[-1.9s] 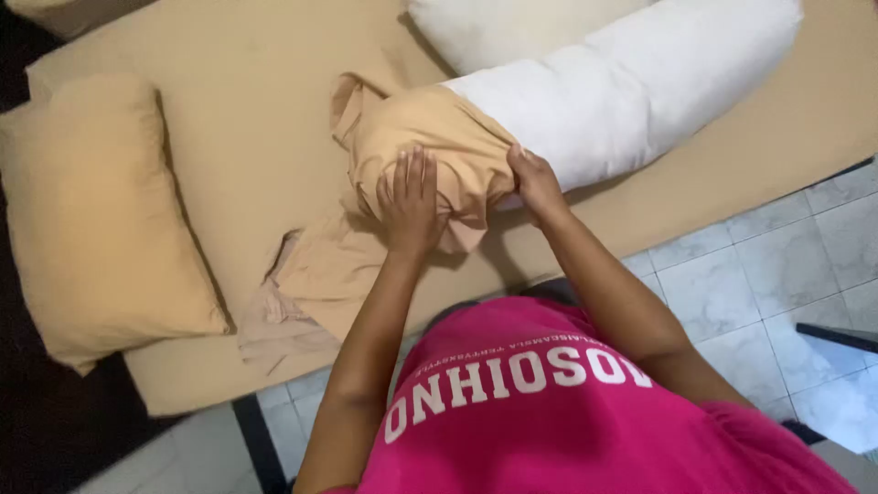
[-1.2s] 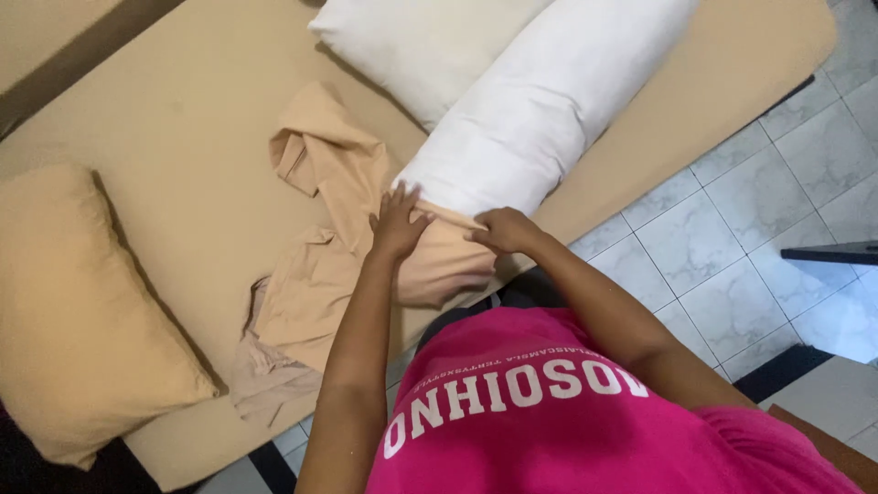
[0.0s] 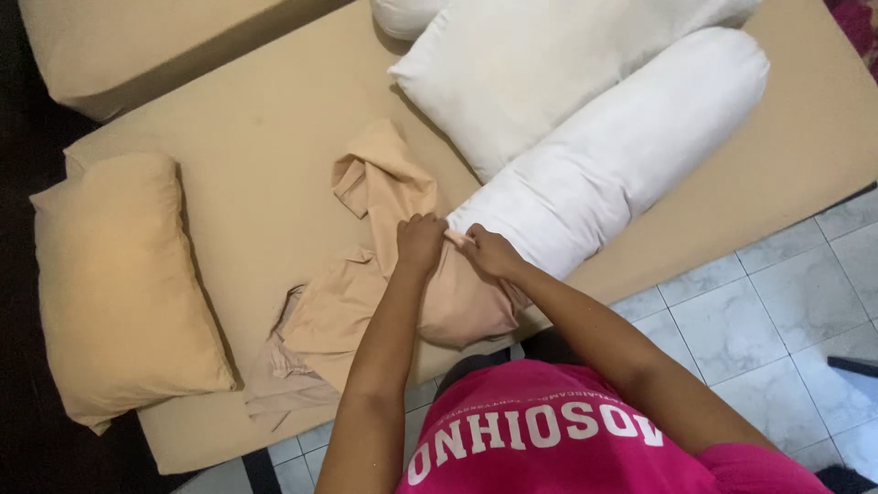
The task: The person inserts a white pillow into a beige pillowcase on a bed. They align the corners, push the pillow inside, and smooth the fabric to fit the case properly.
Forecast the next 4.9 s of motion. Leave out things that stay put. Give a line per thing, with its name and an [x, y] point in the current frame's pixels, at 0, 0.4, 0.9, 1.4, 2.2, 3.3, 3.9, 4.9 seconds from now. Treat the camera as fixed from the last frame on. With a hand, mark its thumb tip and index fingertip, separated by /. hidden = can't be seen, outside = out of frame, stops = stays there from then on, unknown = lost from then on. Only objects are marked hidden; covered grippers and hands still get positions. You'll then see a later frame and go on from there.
white bolster pillow: [583, 185] [567, 132] [565, 184] [567, 226] [467, 263] [447, 80] [512, 123] [452, 178]
beige bolster pillowcase: [425, 247] [384, 166] [371, 232] [351, 240] [325, 225] [158, 107] [291, 78] [266, 126]
white rectangular pillow: [542, 62] [542, 62] [542, 62] [542, 62] [542, 62] [542, 62] [542, 62] [417, 152]
left hand: [443, 234]/[444, 233] [462, 127]/[467, 121] [434, 229]/[428, 221] [399, 283]/[389, 291] [397, 306]/[398, 311] [364, 133]/[379, 142] [384, 177]/[374, 171] [379, 305]/[376, 308]
right hand: [459, 241]/[470, 244] [456, 152]/[461, 163] [476, 203]/[471, 155] [459, 283]/[445, 239] [432, 231]/[422, 217] [417, 162]/[363, 135] [449, 51]/[451, 4] [457, 176]/[438, 150]

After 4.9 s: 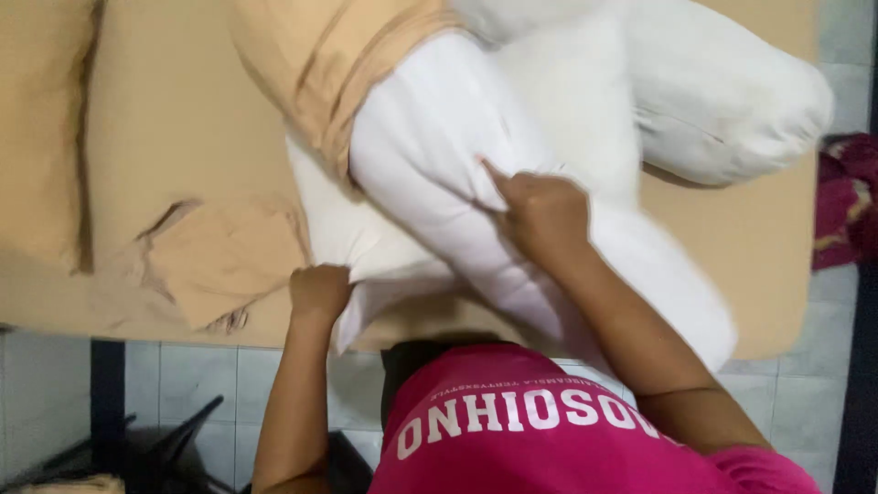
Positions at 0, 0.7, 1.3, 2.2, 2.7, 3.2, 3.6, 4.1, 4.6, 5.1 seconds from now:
white bolster pillow: [494, 206] [484, 275] [518, 253] [496, 245] [477, 262] [558, 283] [529, 280] [485, 285] [479, 281] [550, 224]
beige bolster pillowcase: [322, 62] [344, 138] [316, 157] [327, 185] [322, 180] [331, 156] [333, 164] [328, 197] [324, 187] [296, 166]
white rectangular pillow: [480, 172] [486, 266] stops
left hand: [346, 284]/[341, 285] [376, 206]/[364, 216] [382, 276]/[368, 286] [454, 268]/[443, 263] [397, 273]/[381, 273] [387, 251]/[363, 238] [407, 248]/[399, 244] [392, 301]/[378, 294] [429, 217]/[413, 221] [441, 271]/[423, 275]
right hand: [498, 206]/[493, 172] [442, 275]/[426, 237] [458, 314]/[449, 302] [407, 273]/[394, 243] [479, 210]/[499, 190] [451, 280]/[446, 239] [460, 283]/[449, 252] [498, 219]/[495, 172] [498, 256]/[495, 245] [473, 248]/[454, 237]

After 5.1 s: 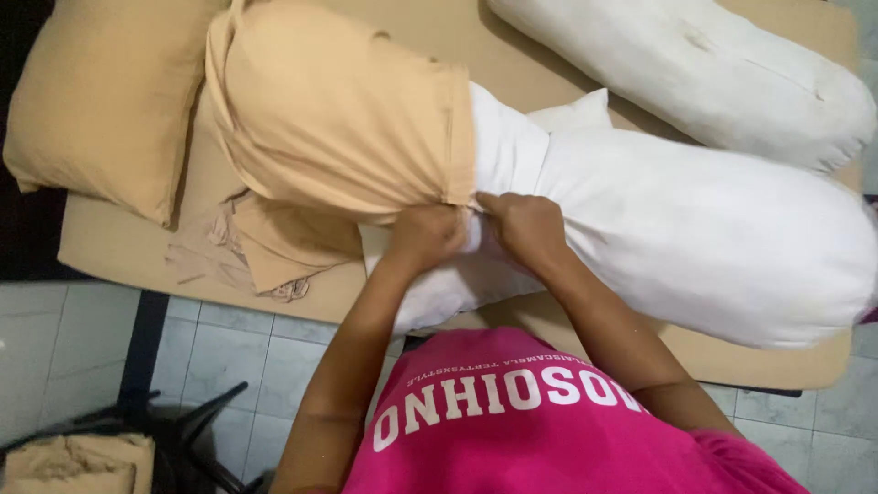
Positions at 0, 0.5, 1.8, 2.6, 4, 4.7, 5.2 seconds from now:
white bolster pillow: [569, 192] [498, 198] [466, 234] [526, 213] [533, 225] [528, 228] [505, 206]
beige bolster pillowcase: [343, 117] [344, 131] [315, 170] [379, 128] [363, 155] [358, 163] [342, 171]
left hand: [463, 230]/[445, 233] [414, 190]/[383, 183] [367, 223]/[340, 228] [432, 262]/[418, 267] [463, 208]/[441, 177] [500, 213]/[486, 219] [462, 238]/[445, 235]
right hand: [495, 210]/[477, 199] [495, 160]/[514, 124] [463, 254]/[455, 201] [522, 205]/[544, 194] [512, 220]/[520, 157] [515, 193]/[517, 185] [508, 228]/[508, 170]

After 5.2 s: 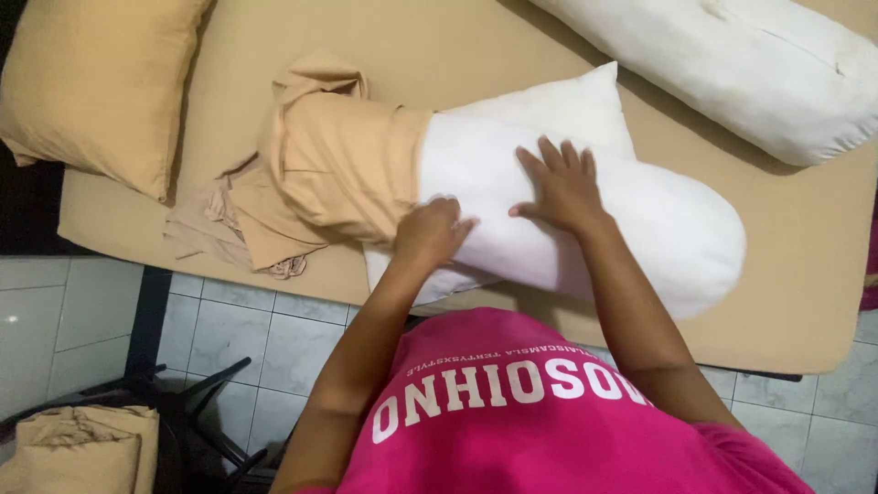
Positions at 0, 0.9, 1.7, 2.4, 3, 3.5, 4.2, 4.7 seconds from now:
white bolster pillow: [514, 192] [567, 145] [526, 180] [491, 194] [485, 239] [549, 157] [508, 172] [530, 157]
beige bolster pillowcase: [346, 154] [322, 131] [342, 152] [331, 161] [323, 193] [355, 116] [357, 131] [343, 115]
left hand: [469, 224]/[452, 221] [458, 198]/[436, 209] [431, 170]/[419, 173] [478, 236]/[454, 235] [449, 192]/[447, 201] [479, 241]/[455, 249] [450, 170]/[440, 172] [462, 208]/[447, 210]
right hand: [517, 214]/[518, 154] [545, 163]/[555, 177] [515, 193]/[537, 129] [509, 199]/[517, 187] [537, 186]/[543, 196] [539, 172]/[561, 148] [555, 180]/[565, 147] [522, 205]/[529, 201]

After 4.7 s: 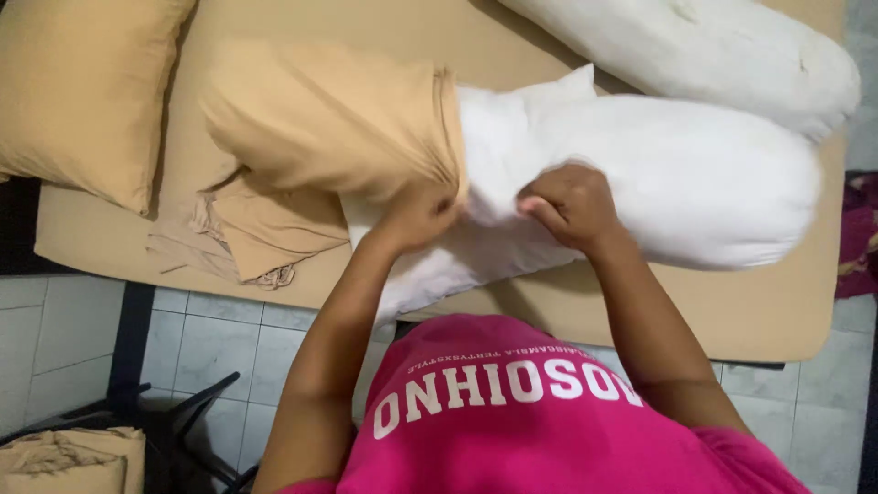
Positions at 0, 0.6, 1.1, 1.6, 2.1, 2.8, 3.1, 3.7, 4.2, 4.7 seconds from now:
white bolster pillow: [521, 158] [480, 188] [497, 188] [488, 146] [470, 170] [495, 159] [485, 203] [486, 207] [481, 204] [509, 185]
beige bolster pillowcase: [336, 121] [332, 154] [344, 151] [329, 151] [319, 164] [344, 167] [362, 206] [363, 210] [372, 209] [399, 189]
left hand: [457, 210]/[441, 212] [431, 180]/[416, 168] [507, 159]/[492, 170] [472, 172]/[435, 114] [425, 166]/[409, 142] [480, 243]/[466, 239] [495, 207]/[476, 197] [429, 159]/[427, 166] [398, 182]/[385, 164] [382, 144]/[359, 104]
right hand: [516, 204]/[522, 200] [542, 173]/[561, 136] [521, 148]/[525, 160] [555, 132]/[578, 99] [532, 158]/[556, 119] [515, 202]/[531, 198] [505, 186]/[514, 159] [441, 179]/[453, 185] [549, 127]/[562, 151] [514, 100]/[515, 116]

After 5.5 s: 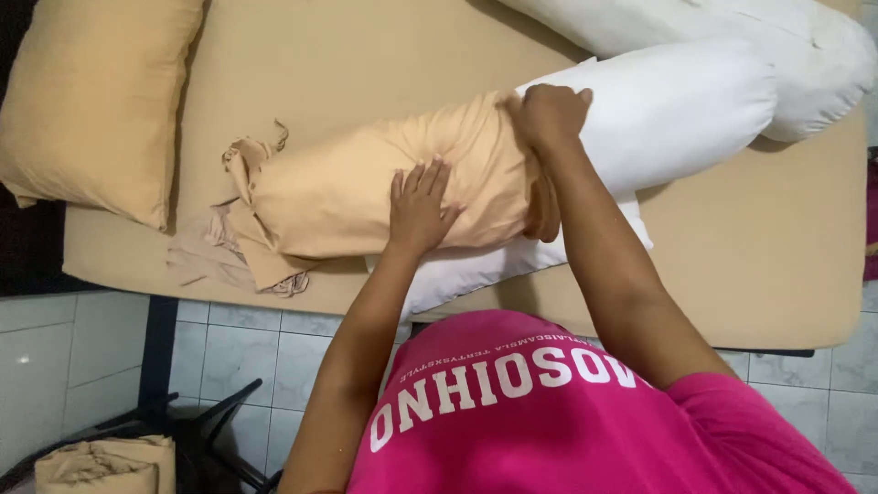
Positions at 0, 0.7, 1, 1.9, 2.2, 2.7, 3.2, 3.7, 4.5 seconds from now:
white bolster pillow: [508, 158] [514, 179] [549, 169] [550, 197] [543, 196] [530, 188] [531, 187] [538, 180] [558, 203]
beige bolster pillowcase: [398, 185] [440, 192] [458, 184] [476, 199] [467, 193] [466, 179] [466, 176] [490, 179] [504, 200]
left hand: [461, 204]/[444, 163] [415, 163]/[388, 139] [322, 179]/[302, 167] [409, 201]/[414, 192] [311, 213]/[323, 212] [356, 202]/[358, 199] [393, 213]/[368, 203] [450, 244]/[458, 242] [356, 148]/[342, 138]
right hand: [507, 93]/[530, 118] [630, 123]/[636, 135] [626, 103]/[641, 84] [403, 167]/[418, 174] [432, 151]/[439, 157] [460, 99]/[477, 114] [462, 98]/[475, 112] [462, 93]/[479, 108] [492, 149]/[505, 163]

